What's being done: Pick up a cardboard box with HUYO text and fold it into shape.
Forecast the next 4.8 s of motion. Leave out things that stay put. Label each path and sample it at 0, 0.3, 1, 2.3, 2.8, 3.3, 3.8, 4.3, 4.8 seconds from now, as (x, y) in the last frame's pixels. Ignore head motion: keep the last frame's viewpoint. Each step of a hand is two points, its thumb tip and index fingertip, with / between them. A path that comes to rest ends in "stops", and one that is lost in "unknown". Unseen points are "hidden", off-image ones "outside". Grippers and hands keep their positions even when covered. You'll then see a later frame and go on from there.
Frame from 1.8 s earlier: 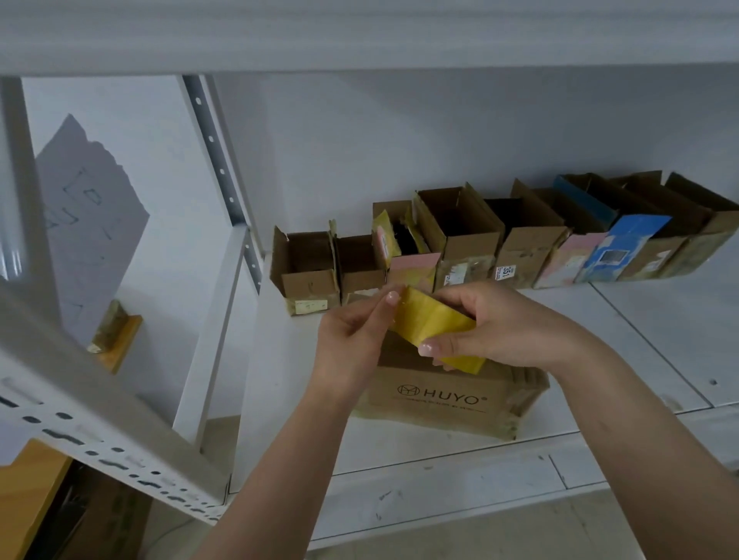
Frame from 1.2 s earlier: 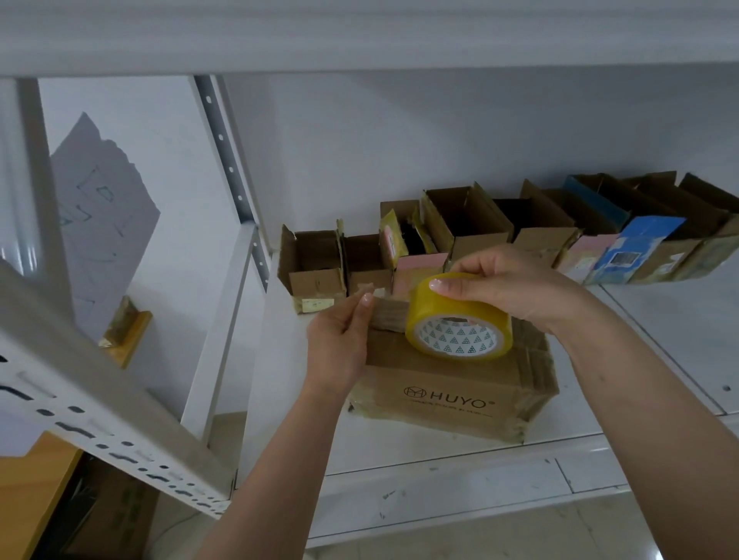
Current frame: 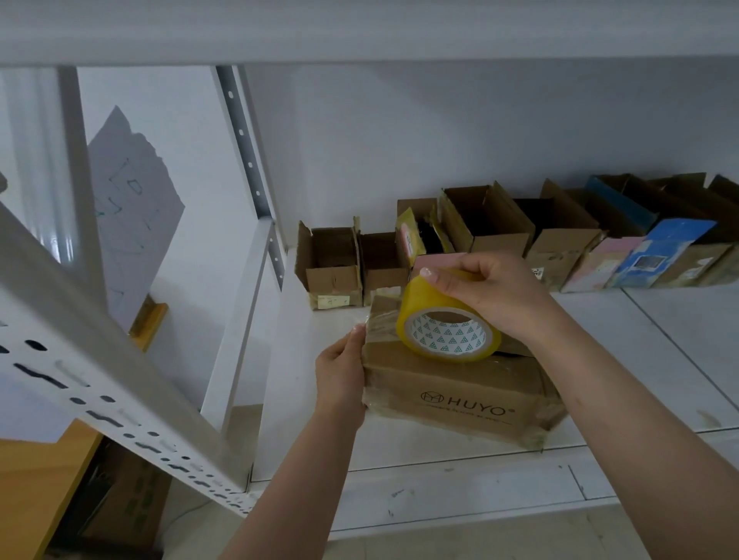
brown HUYO cardboard box: (462, 379) (460, 379) (459, 375) (467, 376) (471, 378) (466, 371) (461, 372) (441, 362) (435, 360)
yellow tape roll: (448, 320) (446, 321) (448, 314) (514, 326) (557, 333) (685, 368) (634, 412) (618, 420) (606, 412)
left hand: (359, 324)/(379, 330) (364, 329)/(393, 339) (355, 312)/(384, 311) (392, 292)/(390, 303) (444, 289)/(436, 275) (464, 309)/(445, 289) (481, 334)/(443, 290) (564, 342)/(537, 300) (557, 337)/(531, 299)
right hand: (426, 272)/(420, 262) (426, 272)/(420, 260) (430, 269)/(419, 261) (502, 266)/(493, 299) (565, 267)/(533, 302) (616, 309)/(625, 336) (572, 357)/(620, 393) (573, 358)/(599, 394) (568, 354)/(587, 388)

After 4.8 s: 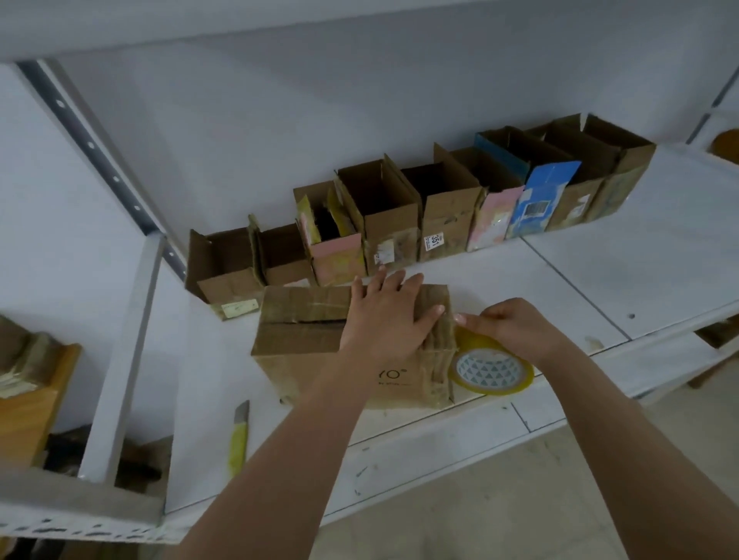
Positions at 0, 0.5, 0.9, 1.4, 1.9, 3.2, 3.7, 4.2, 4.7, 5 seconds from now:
brown HUYO cardboard box: (341, 346) (366, 356) (364, 357) (364, 357) (343, 351) (352, 345) (356, 346) (362, 337) (367, 333) (364, 342)
yellow tape roll: (491, 361) (494, 365) (489, 364) (490, 366) (496, 373) (515, 386) (528, 393) (522, 386) (521, 390) (517, 399)
yellow utility knife: (239, 439) (239, 439) (236, 443) (256, 348) (451, 298) (456, 295) (458, 296) (485, 331) (484, 317) (452, 288)
left hand: (438, 301)/(418, 268) (342, 299)/(342, 278) (248, 428)/(213, 437) (264, 353)/(258, 350) (442, 288)/(454, 318) (459, 313)/(428, 276) (456, 310)/(436, 288) (464, 319)/(451, 330) (472, 308)/(450, 312) (468, 312)/(433, 284)
right hand: (450, 315)/(478, 342) (452, 316)/(484, 345) (448, 315)/(474, 343) (448, 315)/(478, 345) (477, 335)/(469, 330) (479, 334)/(476, 339) (489, 338)/(493, 349) (488, 333)/(483, 344) (494, 337)/(495, 353) (485, 343)/(484, 349)

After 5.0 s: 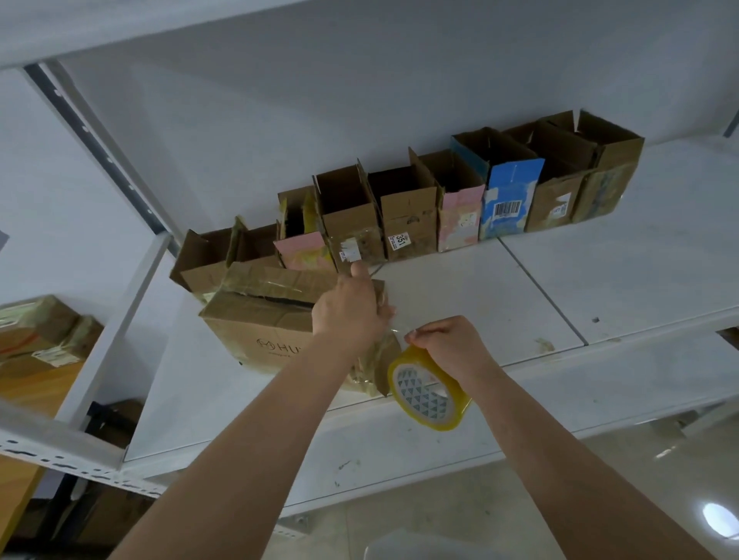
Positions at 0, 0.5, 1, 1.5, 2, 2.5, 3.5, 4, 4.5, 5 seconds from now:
brown HUYO cardboard box: (294, 327) (295, 328) (282, 325) (306, 327) (309, 332) (306, 322) (306, 322) (306, 322) (318, 320) (297, 331)
yellow tape roll: (427, 389) (444, 378) (466, 391) (446, 393) (420, 383) (408, 408) (426, 348) (406, 361) (399, 368) (393, 370)
yellow utility knife: (368, 278) (371, 283) (354, 283) (361, 311) (298, 324) (362, 344) (210, 352) (234, 370) (271, 368) (284, 350)
left hand: (391, 303)/(360, 276) (386, 307)/(362, 285) (366, 315)/(340, 273) (363, 356)/(354, 299) (333, 318)/(317, 303) (401, 345)/(364, 365) (225, 330)/(219, 360) (250, 347)/(257, 372) (279, 348)/(284, 391) (313, 270)/(320, 311)
right hand: (404, 334)/(400, 339) (410, 325)/(406, 331) (443, 336)/(440, 340) (423, 337)/(416, 343) (394, 328)/(386, 331) (385, 346)/(364, 350) (360, 313)/(395, 318) (349, 328)/(384, 334) (356, 328)/(377, 335) (344, 329)/(369, 339)

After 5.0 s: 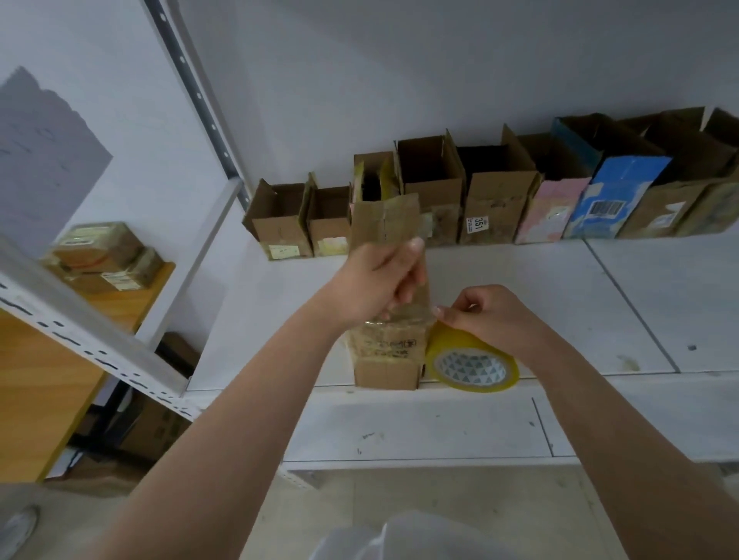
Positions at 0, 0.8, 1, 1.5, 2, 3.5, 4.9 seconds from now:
brown HUYO cardboard box: (388, 300) (367, 302) (368, 300) (372, 299) (371, 301) (362, 302) (357, 299)
yellow tape roll: (471, 358) (485, 375) (486, 373) (484, 379) (500, 386) (524, 324) (529, 329)
yellow utility knife: (357, 316) (382, 292) (390, 296) (393, 299) (395, 301) (255, 329) (270, 338)
left hand: (416, 240)/(415, 284) (384, 288)/(376, 326) (393, 293)/(383, 328) (423, 329)/(391, 343) (402, 302)/(381, 329) (284, 323)/(262, 326) (330, 358)/(315, 339)
right hand: (427, 306)/(447, 322) (429, 330)/(439, 331) (431, 326)/(438, 335) (439, 321)/(440, 336) (468, 327)/(467, 343) (490, 340)/(504, 316) (373, 347)/(369, 298)

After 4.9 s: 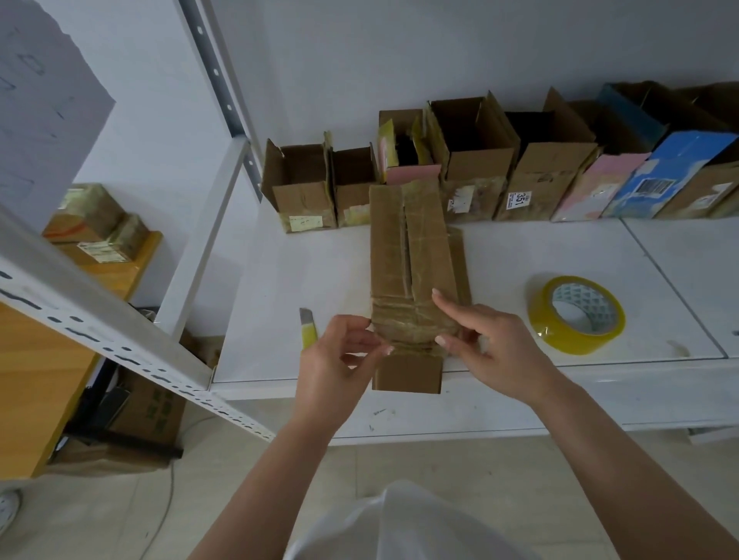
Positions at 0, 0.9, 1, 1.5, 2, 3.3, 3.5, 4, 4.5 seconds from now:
brown HUYO cardboard box: (411, 283) (411, 286) (412, 285) (413, 282) (429, 275) (438, 305) (443, 299) (508, 315) (508, 315)
yellow tape roll: (576, 314) (576, 314) (576, 314) (576, 314) (576, 314) (574, 311) (584, 298) (577, 299) (611, 356)
left hand: (386, 349)/(372, 329) (386, 320)/(387, 304) (388, 317)/(386, 305) (406, 276)/(378, 265) (461, 238)/(366, 196) (449, 285)/(415, 240) (451, 275)/(424, 237) (572, 250)/(533, 265) (397, 291)/(364, 324)
right hand: (435, 337)/(433, 284) (440, 325)/(428, 286) (440, 326)/(429, 288) (471, 304)/(469, 262) (536, 284)/(527, 266) (558, 341)/(557, 315) (557, 323)/(564, 306) (554, 312)/(559, 305) (572, 311)/(554, 320)

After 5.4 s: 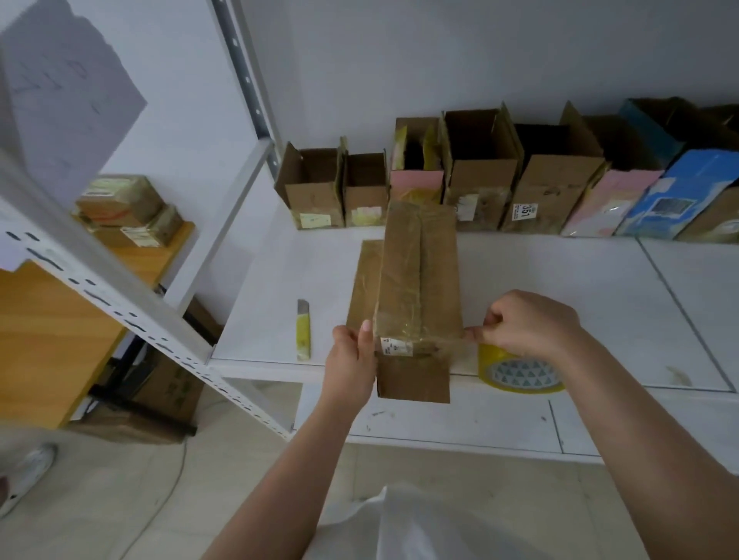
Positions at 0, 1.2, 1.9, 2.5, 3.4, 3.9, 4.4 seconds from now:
brown HUYO cardboard box: (413, 300) (415, 287) (432, 288) (417, 287) (415, 290) (415, 290) (407, 295)
yellow tape roll: (522, 364) (539, 371) (569, 403) (566, 382) (569, 304) (561, 310) (561, 310)
yellow utility knife: (303, 329) (462, 293) (492, 318) (474, 300) (447, 268) (362, 302) (306, 325)
left hand: (366, 323)/(361, 339) (459, 289)/(455, 319) (486, 311)/(470, 340) (459, 318)/(452, 319) (461, 261)/(461, 275) (342, 287)/(332, 269) (392, 340)/(396, 315)
right hand: (452, 326)/(490, 334) (494, 326)/(491, 324) (523, 335)/(522, 350) (546, 312)/(534, 323) (566, 269)/(570, 254) (479, 286)/(481, 270) (415, 338)/(416, 313)

